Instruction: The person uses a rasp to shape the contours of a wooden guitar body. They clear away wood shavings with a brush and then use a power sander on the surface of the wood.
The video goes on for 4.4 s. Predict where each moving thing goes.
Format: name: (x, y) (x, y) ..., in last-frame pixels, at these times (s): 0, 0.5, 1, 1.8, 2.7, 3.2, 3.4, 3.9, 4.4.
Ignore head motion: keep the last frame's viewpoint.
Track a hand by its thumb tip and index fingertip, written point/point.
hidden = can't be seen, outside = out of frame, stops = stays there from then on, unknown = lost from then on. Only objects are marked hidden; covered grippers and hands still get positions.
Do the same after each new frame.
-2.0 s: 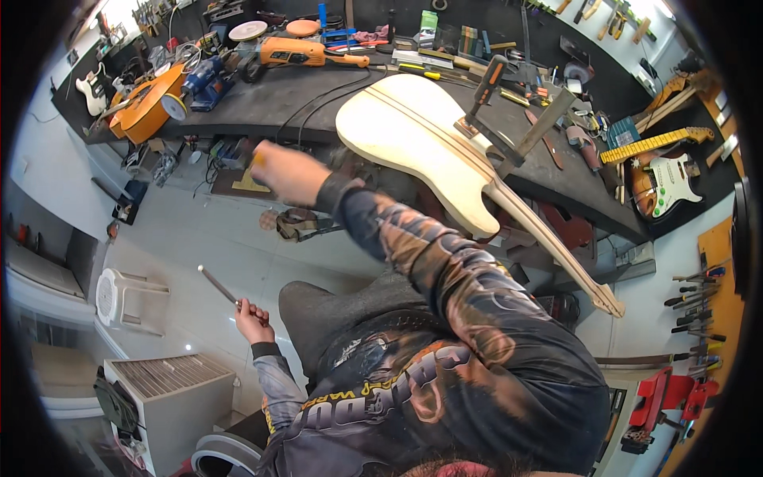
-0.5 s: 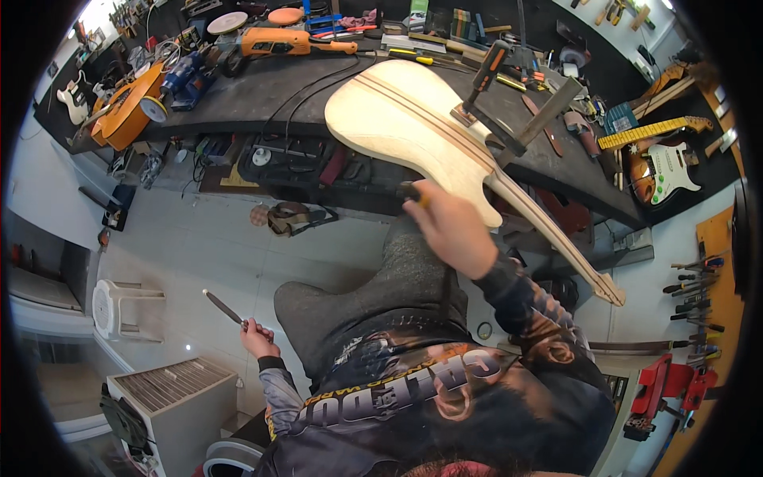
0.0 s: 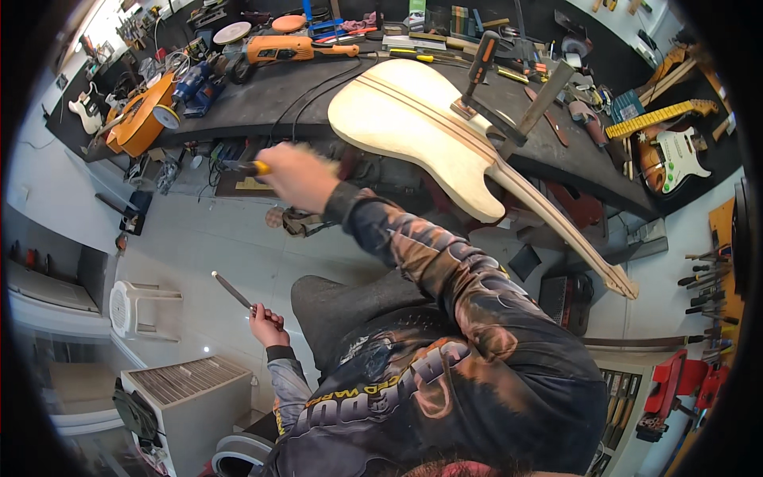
metal rasp with red handle: (237, 296) (242, 328) (239, 325) (253, 337) (252, 299) (255, 289) (254, 288) (243, 310) (248, 299)
yellow-handled paintbrush: (286, 167) (315, 269) (338, 220) (370, 248) (401, 254) (429, 191) (399, 143) (340, 145) (311, 176)
left hand: (256, 304)/(257, 307) (255, 331)/(258, 334) (257, 332)/(258, 335) (270, 342)/(271, 345) (268, 312)/(268, 315) (265, 304)/(271, 308) (269, 306)/(274, 310) (260, 325)/(265, 328) (261, 317)/(268, 313)
right hand: (274, 172)/(271, 167) (307, 263)/(311, 263) (329, 232)/(331, 230) (352, 239)/(354, 236) (377, 259)/(372, 250) (396, 197)/(379, 182) (353, 151)/(345, 144) (300, 162)/(294, 155) (286, 199)/(275, 185)

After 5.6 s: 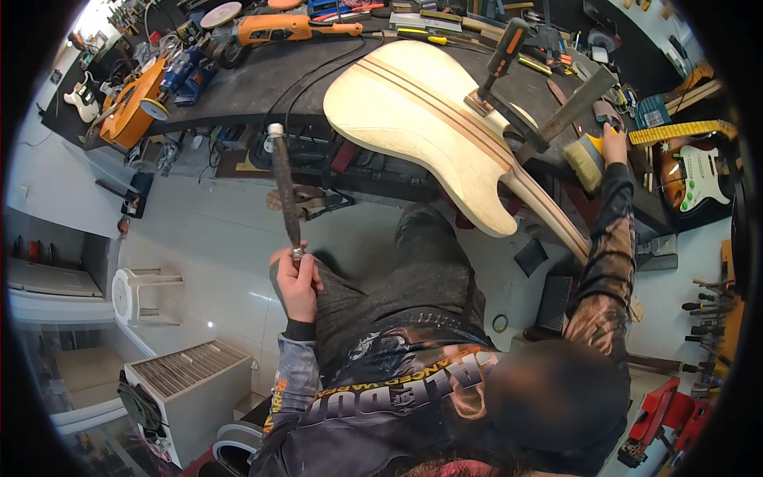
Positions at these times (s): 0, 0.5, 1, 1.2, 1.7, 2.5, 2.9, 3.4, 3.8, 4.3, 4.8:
metal rasp with red handle: (287, 203) (254, 183) (236, 182) (237, 177) (288, 154) (412, 185) (424, 182) (435, 161) (435, 161) (419, 183) (414, 185)
left hand: (304, 253)/(305, 246) (281, 227)/(280, 234) (259, 209)/(261, 215) (259, 206)/(262, 213) (294, 221)/(295, 210) (362, 261)/(378, 241) (376, 258)/(391, 235) (385, 236)/(400, 213) (387, 233)/(400, 207) (380, 253)/(395, 225) (373, 257)/(386, 233)
right hand: (603, 119)/(613, 128) (475, 205)/(472, 170) (311, 211)/(296, 193) (388, 196)/(377, 161) (368, 215)/(352, 197) (489, 181)/(491, 175) (496, 166)/(500, 166) (498, 141)/(502, 144) (496, 138)/(503, 142) (490, 157)/(498, 161) (480, 152)/(489, 158)

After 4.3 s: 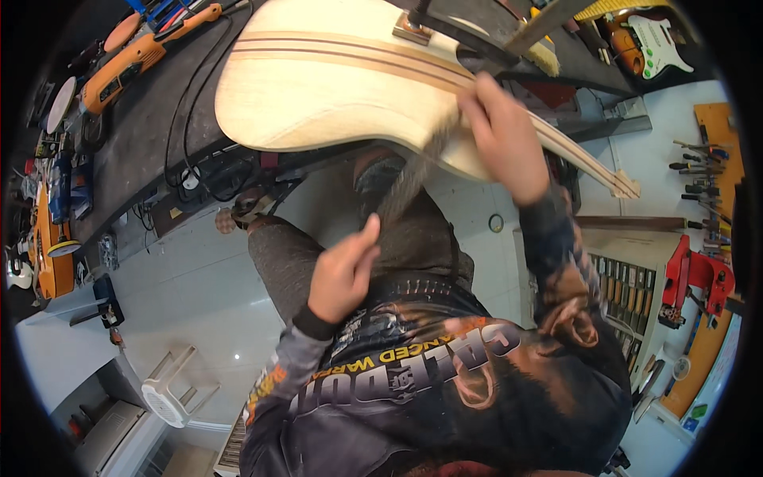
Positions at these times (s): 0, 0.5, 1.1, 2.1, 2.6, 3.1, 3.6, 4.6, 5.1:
metal rasp with red handle: (409, 185) (404, 187) (287, 168) (135, 200) (151, 260) (114, 165) (99, 166) stops
orange power sander: (122, 72) (122, 72) (122, 72) (122, 72) (118, 63) hidden hidden (89, 276) (62, 217)
left hand: (375, 248)/(379, 214) (368, 253)/(371, 224) (302, 245)/(280, 217) (147, 214)/(141, 214) (183, 316)/(177, 310) (129, 204)/(122, 195) (114, 316)/(140, 271) (243, 375)/(239, 370) (170, 332)/(169, 318)
right hand: (462, 95)/(471, 95) (450, 93)/(460, 95) (456, 107)/(448, 102) (83, 186)/(82, 183) (145, 113)/(142, 100) unknown

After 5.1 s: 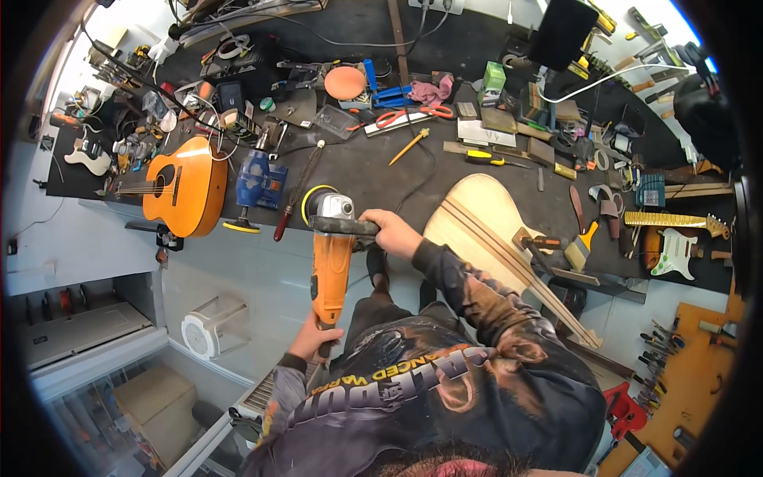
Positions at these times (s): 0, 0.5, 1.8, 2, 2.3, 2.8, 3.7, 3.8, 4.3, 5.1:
orange power sander: (331, 265) (326, 243) (334, 247) (326, 246) (324, 283) (398, 347) (413, 326) stops
left hand: (335, 327)/(329, 317) (337, 312)/(332, 299) (335, 310)/(328, 292) (326, 307)/(321, 293) (305, 337)/(297, 323) (367, 383)/(358, 377) (372, 367)/(368, 364) stops
right hand: (374, 243)/(360, 233) (405, 95)/(409, 93) (399, 240)/(394, 212) (373, 237)/(376, 219) (332, 262)/(336, 249) (390, 327)/(402, 315) (402, 298)/(416, 296) (401, 297)/(415, 296) (411, 298)/(427, 297) (411, 302)/(428, 300)

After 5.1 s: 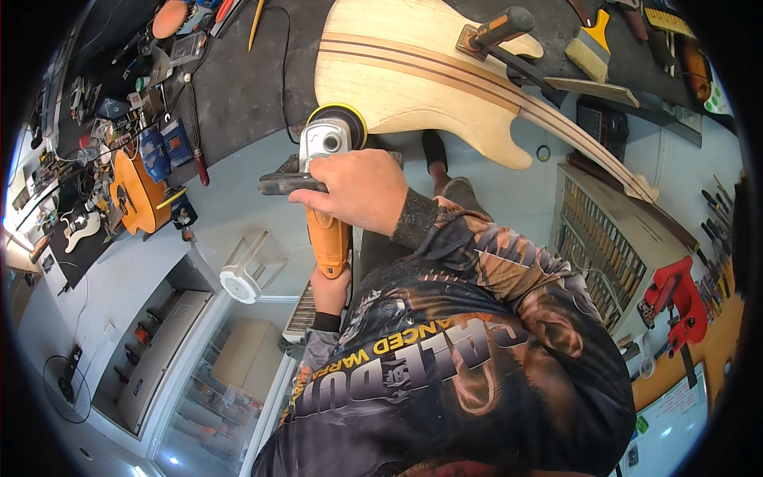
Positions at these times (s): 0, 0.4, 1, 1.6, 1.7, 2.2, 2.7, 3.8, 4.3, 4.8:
orange power sander: (327, 224) (331, 221) (360, 208) (363, 210) (354, 214) (343, 228) (373, 203) (356, 209) (381, 197) (356, 203)
left hand: (347, 267)/(344, 261) (351, 264)/(348, 261) (367, 258)/(363, 254) (368, 260)/(365, 257) (366, 262)/(363, 259) (358, 268)/(356, 270) (371, 253)/(366, 250) (367, 252)/(364, 251) (375, 247)/(371, 245) (366, 248)/(363, 249)
right hand: (301, 201)/(335, 183) (305, 194)/(338, 177) (345, 176)/(380, 162) (346, 181)/(383, 166) (335, 184)/(371, 168) (312, 200)/(344, 183) (367, 176)/(404, 162) (334, 169)/(369, 156) (383, 162)/(416, 152) (334, 161)/(369, 144)

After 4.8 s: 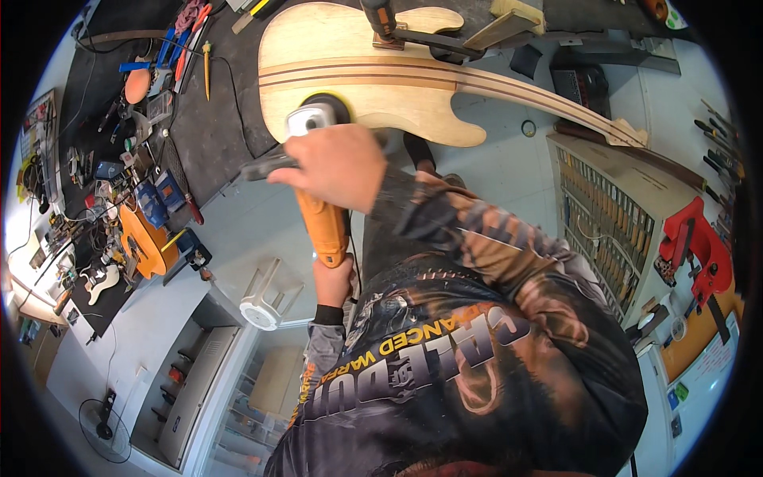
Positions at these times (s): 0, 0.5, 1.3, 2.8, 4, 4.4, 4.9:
orange power sander: (322, 215) (333, 204) (362, 206) (402, 206) (367, 255) (321, 234) (306, 237)
left hand: (349, 256)/(348, 258) (348, 252)/(345, 253) (354, 260)/(349, 251) (374, 256)/(368, 241) (342, 275)/(338, 242) (340, 274)/(322, 252) (346, 264)/(329, 258)
right hand: (278, 181)/(310, 159) (303, 168)/(342, 152) (365, 181)/(401, 172) (440, 186)/(457, 180) (402, 271)/(420, 258) (299, 236)/(318, 212) (259, 228)/(282, 200)

